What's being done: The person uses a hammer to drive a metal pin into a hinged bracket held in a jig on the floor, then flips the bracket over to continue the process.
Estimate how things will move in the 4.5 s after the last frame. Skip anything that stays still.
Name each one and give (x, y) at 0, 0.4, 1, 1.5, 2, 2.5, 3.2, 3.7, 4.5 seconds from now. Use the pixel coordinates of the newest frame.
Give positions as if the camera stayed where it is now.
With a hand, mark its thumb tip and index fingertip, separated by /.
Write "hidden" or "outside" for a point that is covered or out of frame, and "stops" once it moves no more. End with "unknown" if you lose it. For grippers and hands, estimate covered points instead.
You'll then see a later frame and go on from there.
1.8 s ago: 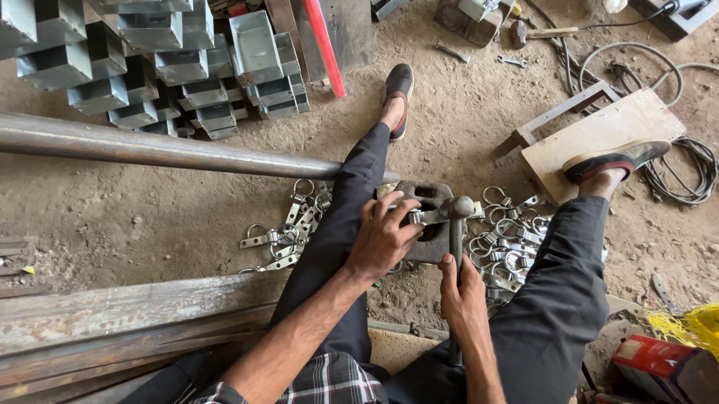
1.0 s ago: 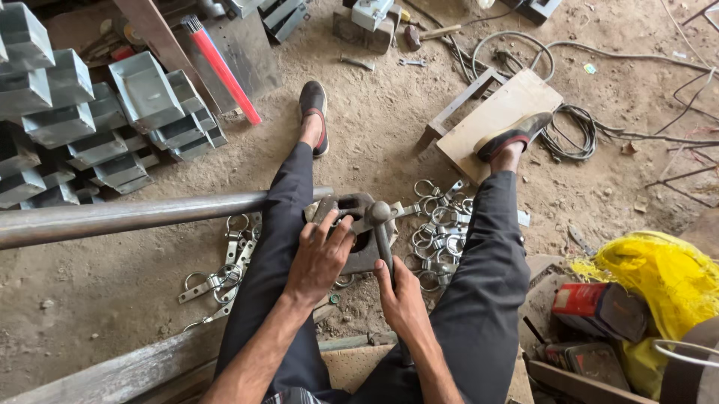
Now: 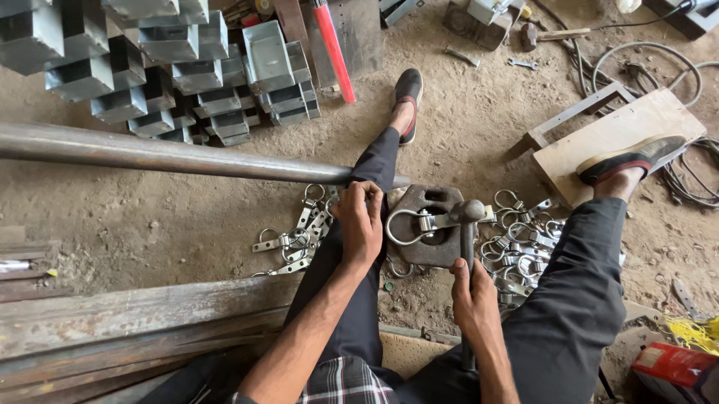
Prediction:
ball-peen hammer: (467, 241) (466, 243) (505, 246) (590, 263) (486, 236) (474, 264) (508, 255) (474, 245) (471, 243)
hinged metal bracket with ring: (428, 223) (428, 223) (426, 226) (416, 223) (416, 221) (416, 225) (413, 226) stops
left hand: (382, 191)/(379, 193) (388, 197)/(383, 184) (420, 243)/(412, 204) (410, 242)/(398, 209) (408, 244)/(399, 208) (408, 245)/(401, 202) (402, 244)/(400, 205) (409, 243)/(403, 201) (411, 248)/(400, 204)
right hand: (461, 259)/(454, 274) (460, 262)/(453, 276) (492, 271)/(478, 288) (554, 295)/(527, 297) (480, 259)/(469, 271) (463, 282)/(453, 295) (489, 282)/(471, 288) (468, 263)/(459, 277) (465, 262)/(459, 278)

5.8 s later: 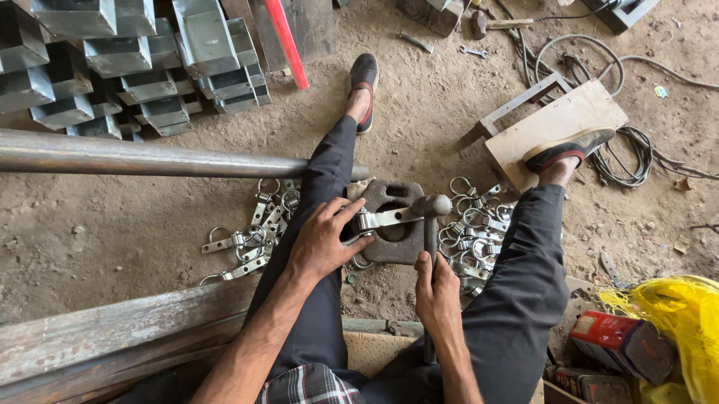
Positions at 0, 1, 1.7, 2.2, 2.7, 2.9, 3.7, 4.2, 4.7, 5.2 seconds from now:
ball-peen hammer: (430, 236) (431, 235) (448, 230) (440, 248) (439, 242) (475, 232) (430, 240) (431, 238) (431, 239) (464, 244)
right hand: (425, 252)/(420, 270) (423, 253)/(414, 268) (441, 253)/(432, 263) (432, 265)/(427, 273) (427, 265)/(426, 273) (466, 255)/(463, 268) (421, 259)/(421, 268) (422, 259)/(421, 268) (421, 259)/(421, 270) (443, 258)/(438, 266)

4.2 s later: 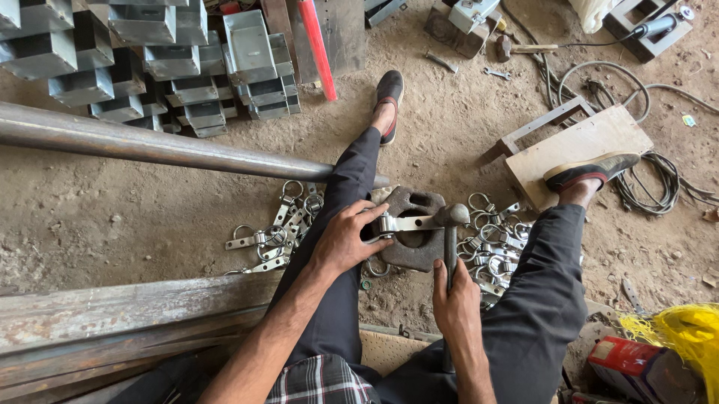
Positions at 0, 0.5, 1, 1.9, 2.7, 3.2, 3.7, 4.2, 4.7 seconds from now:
ball-peen hammer: (451, 245) (450, 245) (484, 252) (479, 250) (479, 243) (470, 243) (473, 244) (494, 242) (476, 251)
right hand: (441, 264)/(439, 273) (440, 264)/(440, 275) (463, 265)/(457, 272) (460, 261)/(456, 241) (461, 253)/(459, 233) (452, 256)/(456, 236) (459, 255)/(456, 235) (478, 259)/(470, 275) (462, 262)/(453, 278)

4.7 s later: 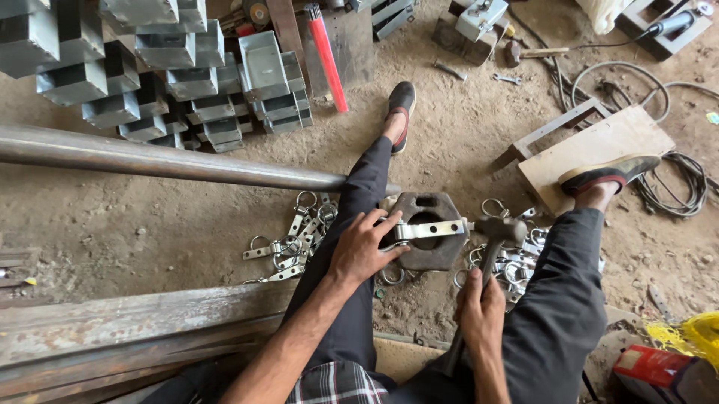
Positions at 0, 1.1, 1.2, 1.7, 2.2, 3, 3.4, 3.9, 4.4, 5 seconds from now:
ball-peen hammer: (491, 258) (508, 245) (504, 249) (485, 266) (470, 276) (470, 276) (471, 275) (470, 274) stops
hinged metal bracket with ring: (408, 231) (398, 207) (397, 206) (410, 211) (408, 212) (407, 213) (407, 213) (406, 213) (391, 208) (392, 211)
left hand: (412, 252)/(399, 211) (396, 221)/(385, 242) (397, 219)/(386, 237) (421, 228)/(399, 216) (417, 226)/(397, 218) (417, 228)/(397, 219) (417, 229)/(397, 219) (414, 228)/(398, 221) (384, 213)/(378, 208) (388, 218)/(380, 211)
right hand: (476, 269)/(468, 286) (466, 255)/(483, 256) (462, 257)/(477, 257) (460, 259)/(459, 272) (462, 259)/(454, 278) stops

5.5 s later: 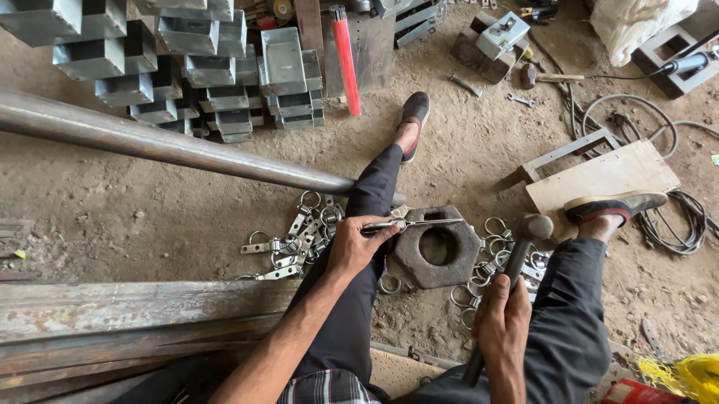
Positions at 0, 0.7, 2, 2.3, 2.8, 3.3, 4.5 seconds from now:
ball-peen hammer: (516, 261) (519, 246) (477, 278) (492, 260) (454, 266) (479, 286) (472, 280)
hinged metal bracket with ring: (402, 223) (403, 224) (401, 227) (403, 226) (401, 228) (401, 227) (413, 249)
left hand: (398, 230)/(390, 223) (398, 230)/(390, 224) (401, 237)/(394, 218) (402, 237)/(395, 217) (401, 238)/(395, 216) (400, 238)/(394, 218) (406, 273)/(408, 241)
right hand: (504, 276)/(491, 290) (503, 270)/(484, 274) (471, 294)/(458, 312) (487, 289)/(465, 299) (452, 287)/(439, 306) (476, 303)/(459, 321) (471, 297)/(454, 316)

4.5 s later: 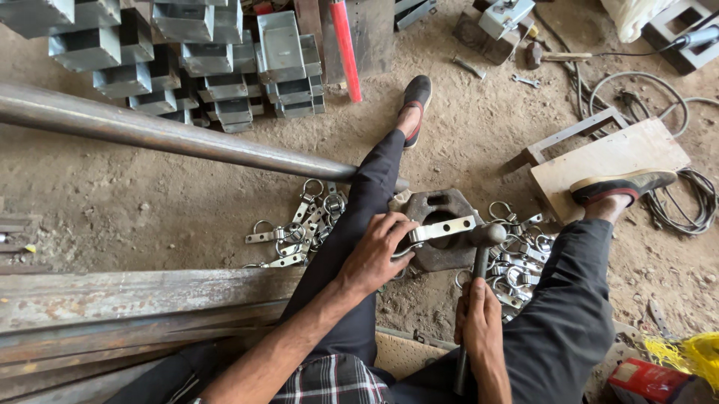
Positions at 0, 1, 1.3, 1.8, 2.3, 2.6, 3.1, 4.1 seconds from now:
ball-peen hammer: (481, 263) (504, 252) (488, 259) (508, 251) (491, 248) (480, 276) (488, 283) (492, 283)
hinged metal bracket with ring: (420, 233) (421, 235) (427, 235) (432, 232) (417, 230) (422, 247) (442, 232) (436, 228)
left hand: (414, 257)/(415, 225) (409, 258)/(414, 232) (418, 256)/(424, 227) (417, 254)/(423, 228) (402, 253)/(407, 227) (408, 260)/(415, 240) (425, 234)/(430, 221) (423, 247)/(424, 213)
right hand: (480, 279)/(463, 298) (495, 284)/(478, 308) (486, 284)/(472, 305) (500, 273)/(483, 293) (480, 271)/(463, 293) (476, 288)/(461, 309) (483, 294)/(465, 311) (493, 299)/(468, 312)

